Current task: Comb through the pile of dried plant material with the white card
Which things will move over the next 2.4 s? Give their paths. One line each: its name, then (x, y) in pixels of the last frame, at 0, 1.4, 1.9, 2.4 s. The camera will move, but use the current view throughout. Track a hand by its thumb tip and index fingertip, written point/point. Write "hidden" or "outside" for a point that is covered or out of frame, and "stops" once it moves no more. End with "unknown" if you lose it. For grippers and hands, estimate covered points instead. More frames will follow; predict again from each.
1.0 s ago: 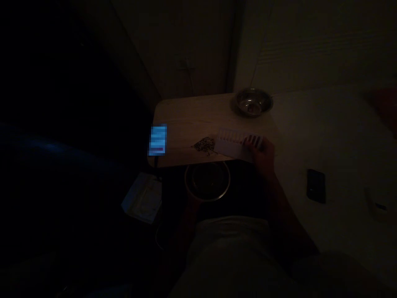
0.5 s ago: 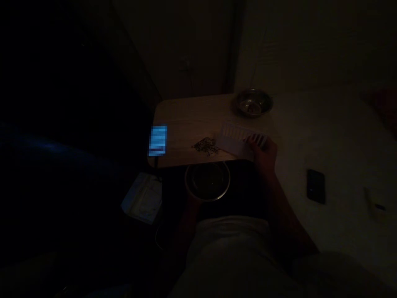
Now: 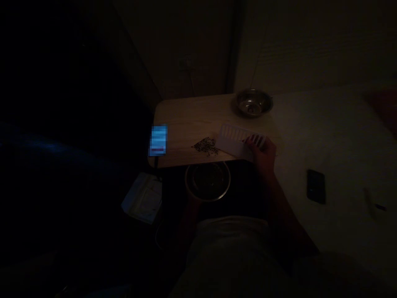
white card with dark stripes: (239, 142) (233, 146) stops
right hand: (247, 140)/(249, 140) (240, 144)/(241, 144) stops

